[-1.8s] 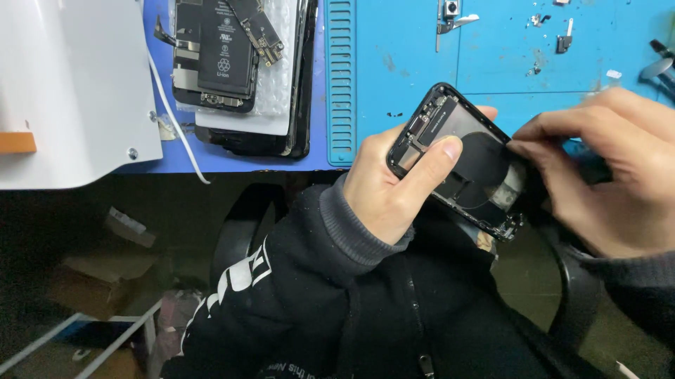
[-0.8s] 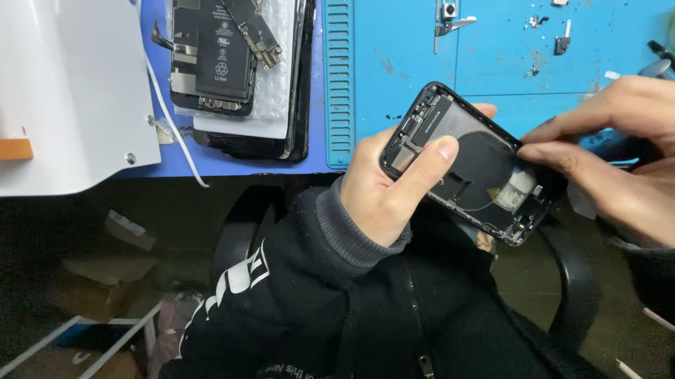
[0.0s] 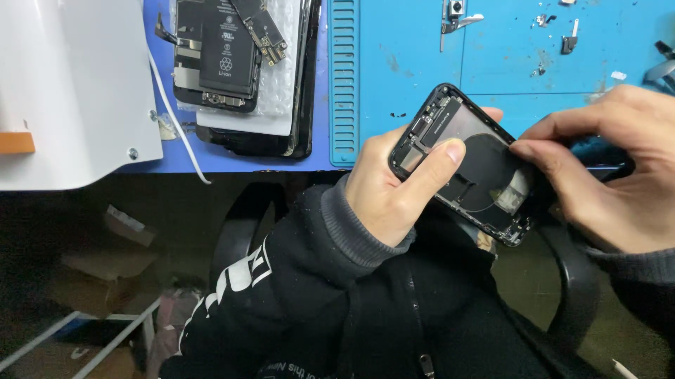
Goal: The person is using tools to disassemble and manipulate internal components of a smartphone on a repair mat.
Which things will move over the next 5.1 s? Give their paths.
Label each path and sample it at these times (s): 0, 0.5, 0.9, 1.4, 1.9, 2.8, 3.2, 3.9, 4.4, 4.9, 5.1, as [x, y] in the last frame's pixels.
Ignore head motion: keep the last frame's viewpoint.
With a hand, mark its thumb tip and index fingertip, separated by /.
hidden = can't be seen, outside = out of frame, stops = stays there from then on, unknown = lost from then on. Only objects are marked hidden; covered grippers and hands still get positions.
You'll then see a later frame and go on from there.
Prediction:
thin dark metal pry sheet: [585, 149] [583, 151] [585, 149] [583, 144] [585, 156] [555, 164] [574, 146] [582, 159] [574, 159] [571, 167] [571, 153]
right hand: [525, 142]/[535, 138] [523, 146]/[532, 139] [521, 140]/[534, 137] [522, 147]/[531, 123] [528, 149]/[536, 135] [514, 146]/[530, 135] [529, 157]/[559, 114] [526, 147]/[534, 137] [524, 148]/[531, 129] [523, 152]/[538, 141] [532, 154]/[540, 130]

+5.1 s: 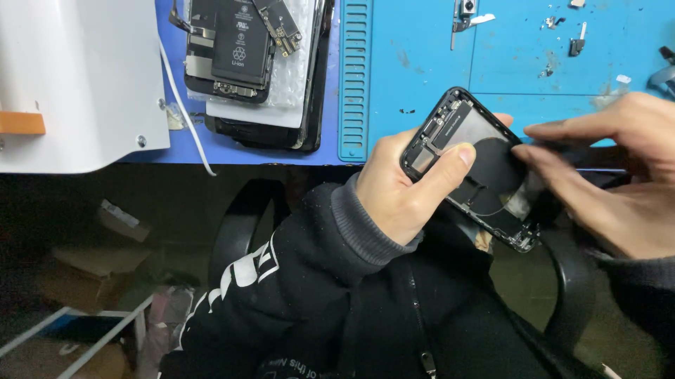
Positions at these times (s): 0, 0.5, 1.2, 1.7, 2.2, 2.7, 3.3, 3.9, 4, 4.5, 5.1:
opened black smartphone housing: [483, 168] [483, 169] [484, 172] [484, 173] [487, 172] [484, 175] [494, 161] [492, 157] [495, 157] [497, 154] [499, 152]
thin dark metal pry sheet: [575, 155] [580, 161] [565, 165] [578, 154] [566, 160] [547, 165] [587, 129] [588, 143] [590, 142] [580, 143] [596, 113]
left hand: [470, 152]/[496, 132] [471, 155]/[500, 136] [472, 157]/[501, 142] [472, 155]/[501, 139] [474, 155]/[502, 139] [473, 161]/[472, 175] [461, 148]/[474, 123] [467, 151]/[479, 115] [470, 153]/[481, 112] [474, 159]/[485, 109] [462, 136]/[486, 116]
right hand: [535, 155]/[544, 131] [542, 154]/[566, 152] [527, 157]/[541, 149] [534, 148]/[551, 142] [525, 146]/[546, 142] [550, 148]/[539, 135] [543, 136]/[573, 122] [539, 144]/[581, 134] [539, 141]/[578, 139] [537, 139]/[575, 138] [548, 139]/[560, 108]

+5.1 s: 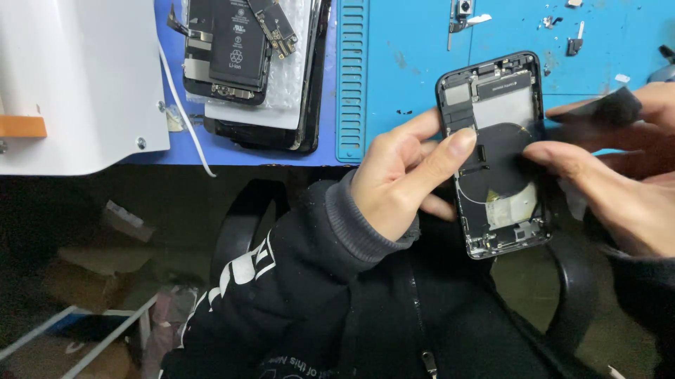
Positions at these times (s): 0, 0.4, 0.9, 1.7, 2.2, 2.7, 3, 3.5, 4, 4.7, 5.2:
thin dark metal pry sheet: [593, 116] [583, 134] [577, 143] [570, 139] [569, 138] [572, 127] [584, 115] [572, 132] [567, 136] [570, 134] [561, 137]
left hand: [459, 139]/[483, 118] [451, 128]/[480, 121] [461, 143]/[480, 111] [466, 149]/[484, 134] [467, 154]/[485, 139] [468, 148]/[490, 132] [467, 148]/[484, 112] [467, 157]/[478, 92] [466, 159]/[482, 100] [468, 160]/[481, 97] [468, 158]/[483, 102]
right hand: [545, 141]/[557, 111] [547, 141]/[579, 132] [552, 145]/[585, 145] [552, 143]/[574, 142] [547, 135]/[576, 138] [564, 126]/[559, 118] [549, 130]/[567, 111] [544, 139]/[575, 142] [548, 140]/[570, 142] [546, 138]/[568, 140] [546, 140]/[569, 151]

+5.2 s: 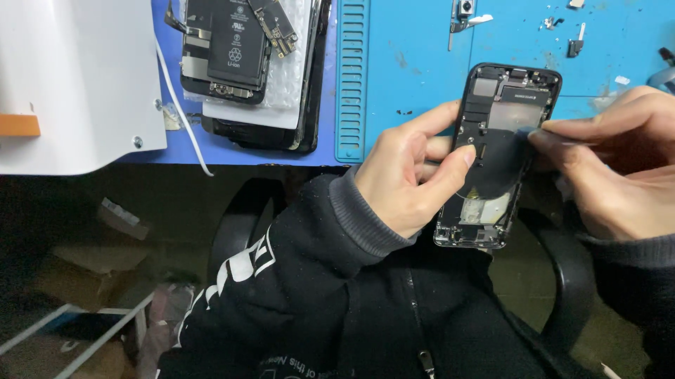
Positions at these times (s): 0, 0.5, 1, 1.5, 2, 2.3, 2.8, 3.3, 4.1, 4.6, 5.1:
thin dark metal pry sheet: [561, 138] [571, 132] [542, 145] [555, 134] [549, 137] [548, 135] [543, 138] [545, 132] [545, 129] [540, 119] [546, 133]
right hand: [546, 141]/[569, 152] [551, 140]/[580, 137] [558, 146]/[579, 157] [532, 144]/[539, 130] [524, 139]/[529, 138] [520, 140]/[530, 140] [517, 136]/[527, 138] [518, 135]/[528, 133] [521, 131]/[528, 117] [532, 140]/[548, 128] [521, 142]/[533, 135]

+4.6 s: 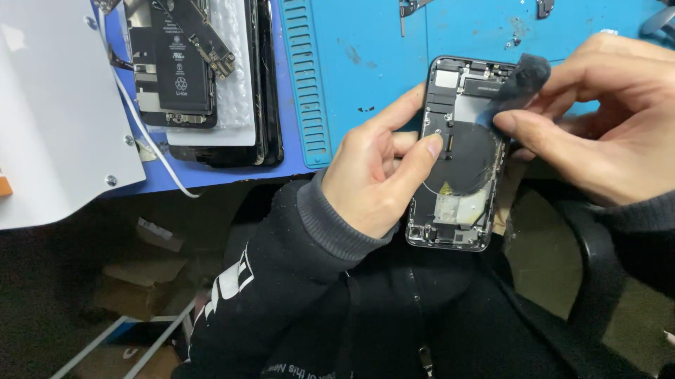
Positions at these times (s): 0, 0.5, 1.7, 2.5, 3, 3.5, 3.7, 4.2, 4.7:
thin dark metal pry sheet: [515, 89] [523, 104] [521, 116] [534, 112] [529, 119] [532, 117] [528, 120] [509, 124] [500, 124]
left hand: [438, 146]/[446, 76] [438, 150]/[442, 81] [440, 154]/[450, 90] [440, 153]/[451, 84] [440, 155]/[451, 84] [441, 155]/[452, 87] stops
right hand: [509, 114]/[525, 98] [498, 118]/[509, 109] [487, 118]/[498, 104] [494, 115]/[500, 107] [496, 126]/[504, 111] [488, 120]/[501, 108] [489, 121]/[500, 108] [482, 124]/[487, 108] [481, 125]/[477, 109]

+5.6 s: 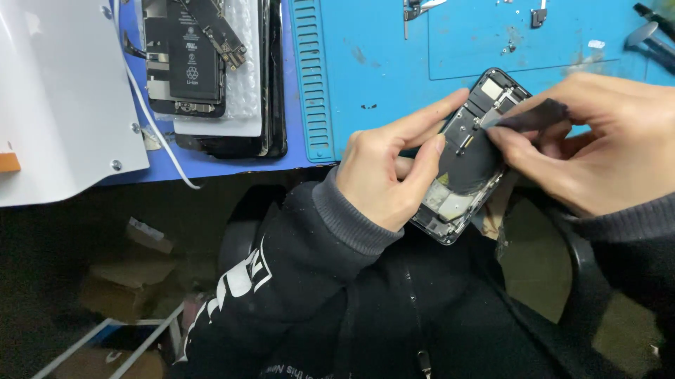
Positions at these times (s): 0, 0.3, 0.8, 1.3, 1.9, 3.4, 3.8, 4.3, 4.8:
opened black smartphone housing: [472, 157] [473, 156] [470, 156] [474, 157] [471, 157] [472, 154] [473, 155] [480, 164] [460, 142]
thin dark metal pry sheet: [527, 118] [529, 118] [526, 116] [528, 111] [520, 119] [541, 100] [532, 110] [552, 140] [521, 183]
left hand: [438, 145]/[460, 87] [441, 143]/[470, 94] [440, 145]/[470, 96] [442, 147]/[450, 77] [436, 143]/[441, 81] [438, 141]/[435, 78] [440, 141]/[435, 77] [439, 146]/[428, 69] [402, 115]/[395, 48]
right hand: [501, 127]/[510, 109] [495, 123]/[506, 110] [494, 122]/[505, 107] [517, 130]/[541, 106] [505, 132]/[530, 110] [516, 150]/[497, 130] [517, 143]/[504, 121] [574, 124]/[582, 75] [573, 167]/[564, 132]

